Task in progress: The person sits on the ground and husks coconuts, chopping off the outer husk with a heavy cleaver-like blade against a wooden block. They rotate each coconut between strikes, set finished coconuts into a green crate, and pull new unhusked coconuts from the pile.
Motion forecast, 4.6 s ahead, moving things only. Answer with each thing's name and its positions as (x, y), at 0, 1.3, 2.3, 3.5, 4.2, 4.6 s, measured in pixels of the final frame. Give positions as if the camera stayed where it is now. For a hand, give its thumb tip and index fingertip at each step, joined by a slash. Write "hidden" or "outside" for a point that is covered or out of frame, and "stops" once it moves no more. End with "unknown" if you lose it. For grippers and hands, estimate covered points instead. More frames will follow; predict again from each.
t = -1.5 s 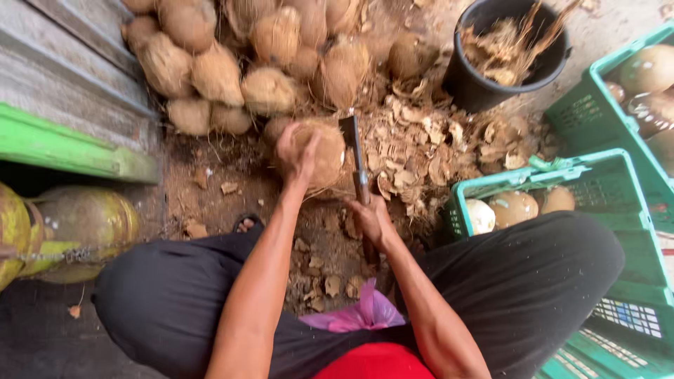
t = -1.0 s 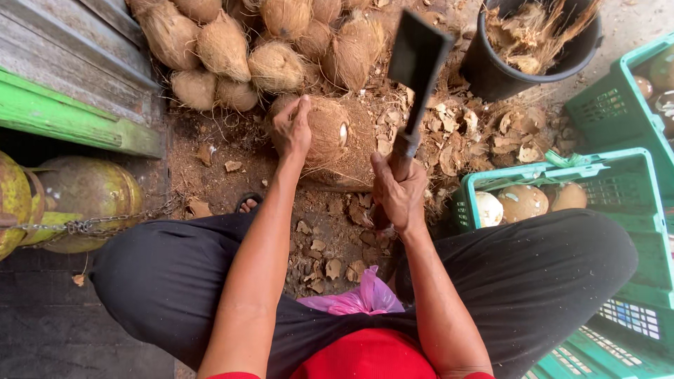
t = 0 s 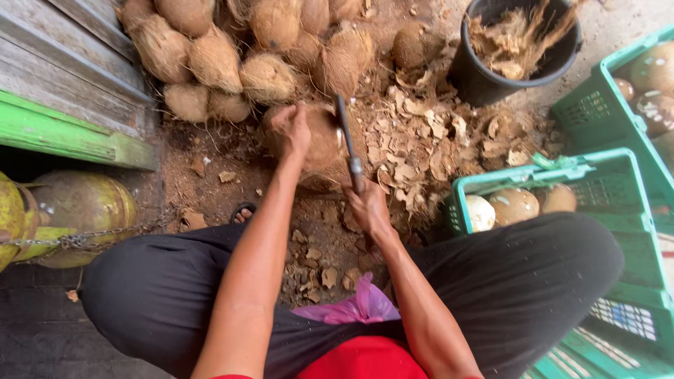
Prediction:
cleaver with wooden handle: (354, 163) (401, 142) (350, 162) (358, 166) (396, 148) (404, 148)
left hand: (299, 103)/(301, 113) (304, 108)/(302, 115) (307, 101)/(306, 115) (309, 121)/(290, 123) (301, 110)/(299, 115) (298, 109)/(296, 125)
right hand: (345, 179)/(353, 195) (368, 170)/(370, 188) (351, 181)/(355, 193) (350, 185)/(361, 194) (366, 167)/(367, 188) (366, 169)/(367, 191)

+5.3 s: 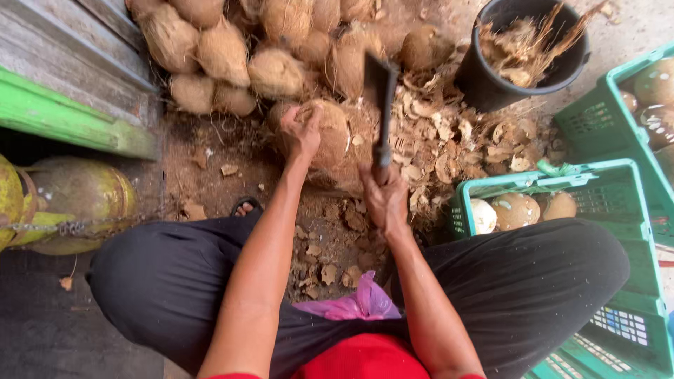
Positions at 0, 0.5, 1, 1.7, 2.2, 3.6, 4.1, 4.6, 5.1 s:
cleaver with wooden handle: (382, 149) (368, 158) (367, 162) (402, 153) (364, 156) (377, 162) (364, 159) (371, 154) (396, 139)
left hand: (318, 106)/(309, 117) (303, 111)/(300, 117) (315, 109)/(308, 112) (315, 97)/(310, 119) (316, 98)/(313, 109) (319, 96)/(317, 114) (315, 95)/(309, 120) (318, 96)/(314, 122) (322, 100)/(319, 122)
right hand: (362, 170)/(371, 189) (356, 185)/(360, 193) (357, 182)/(363, 197) (367, 165)/(373, 186) (358, 173)/(364, 188) (360, 171)/(366, 191) (353, 176)/(355, 190) (356, 173)/(366, 192) (376, 160)/(383, 179)

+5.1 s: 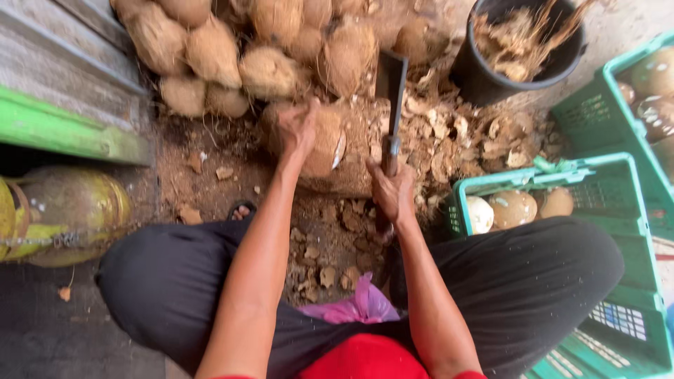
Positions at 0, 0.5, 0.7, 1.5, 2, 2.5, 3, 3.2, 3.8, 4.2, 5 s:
cleaver with wooden handle: (391, 142) (360, 165) (385, 154) (357, 166) (363, 170) (364, 172) (360, 173) (370, 155) (352, 176) (358, 176) (394, 167)
partly shelled brown coconut: (315, 141) (308, 147) (311, 147) (311, 155) (317, 152) (316, 150) (314, 151) (312, 151) (304, 154) (305, 152) (308, 143)
left hand: (314, 103)/(312, 125) (303, 111)/(292, 119) (304, 112)/(298, 118) (303, 134)/(297, 118) (316, 122)/(306, 122) (314, 125)/(306, 122) (308, 126)/(299, 121) (303, 128)/(298, 125) (289, 129)/(277, 123) (308, 135)/(294, 121) (300, 112)/(301, 116)
right hand: (371, 163)/(378, 182) (353, 185)/(365, 202) (362, 179)/(367, 198) (344, 191)/(350, 202) (356, 185)/(362, 201) (352, 193)/(354, 194) (353, 194)/(356, 198) (355, 182)/(366, 198) (349, 197)/(355, 204) (350, 198)/(349, 200) (359, 183)/(364, 200)

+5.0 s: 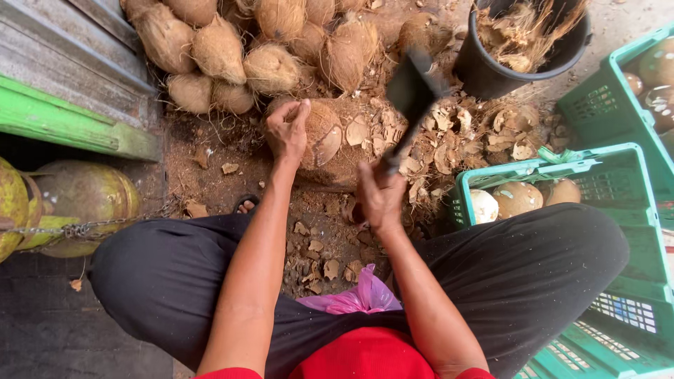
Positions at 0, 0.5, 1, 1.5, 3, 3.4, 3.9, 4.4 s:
cleaver with wooden handle: (395, 155) (361, 156) (363, 160) (358, 159) (370, 160) (378, 148) (366, 159) (372, 168)
left hand: (302, 103)/(303, 108) (309, 102)/(307, 108) (305, 109)/(305, 111) (308, 118)/(297, 116) (319, 105)/(310, 113) (289, 109)/(294, 121) (294, 112)/(296, 121) (296, 113)/(298, 124)
right hand: (360, 171)/(365, 188) (351, 175)/(356, 188) (351, 179)/(351, 188) (351, 184)/(347, 190) (362, 175)/(367, 189) (359, 170)/(366, 188) (350, 182)/(362, 203) (347, 180)/(355, 200)

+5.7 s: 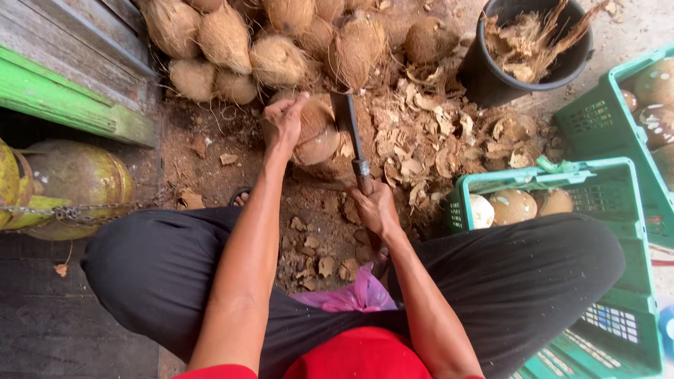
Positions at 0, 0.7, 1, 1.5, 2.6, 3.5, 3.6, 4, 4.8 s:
cleaver with wooden handle: (360, 165) (358, 167) (380, 157) (359, 164) (384, 154) (373, 153) (377, 157) (372, 162) (375, 150)
partly shelled brown coconut: (310, 132) (309, 134) (310, 132) (312, 134) (318, 130) (326, 127) (324, 131) (319, 131) (306, 138)
left hand: (304, 95)/(303, 113) (303, 96)/(302, 118) (304, 97)/(303, 117) (306, 97)/(303, 114) (311, 99)/(305, 112) (332, 102)/(315, 104) (331, 103)/(314, 104) (320, 102)/(310, 108) (298, 114)/(281, 118)
right hand: (350, 181)/(357, 197) (349, 179)/(353, 197) (354, 173)/(360, 194) (353, 187)/(354, 197) (360, 173)/(369, 194) (358, 175)/(359, 186) (360, 172)/(365, 186) (356, 174)/(365, 193) (355, 172)/(358, 187)

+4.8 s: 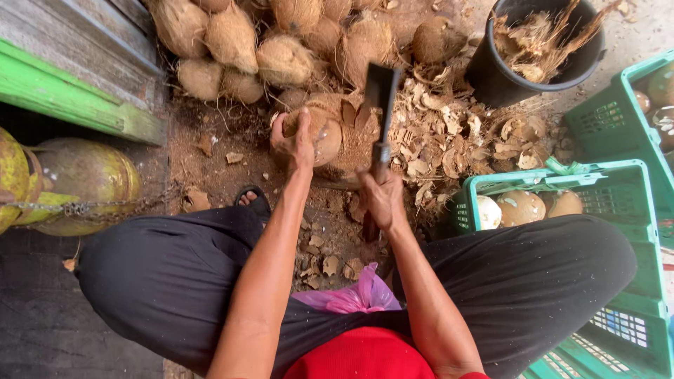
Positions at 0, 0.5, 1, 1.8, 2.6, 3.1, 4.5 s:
cleaver with wooden handle: (381, 148) (358, 161) (400, 137) (381, 146) (369, 153) (370, 157) (362, 155)
partly shelled brown coconut: (312, 136) (310, 136) (313, 128) (317, 123) (319, 121) (323, 127) (313, 136)
left hand: (304, 112)/(287, 116) (301, 109)/(282, 111) (299, 95)/(299, 106) (312, 85)/(308, 105) (320, 84)/(317, 101) (328, 94)/(323, 101) (308, 112)/(297, 110)
right hand: (361, 171)/(364, 186) (354, 182)/(354, 186) (381, 164)/(383, 170) (362, 168)/(371, 187) (356, 170)/(358, 179) (360, 179)/(364, 190) (357, 179)/(356, 186)

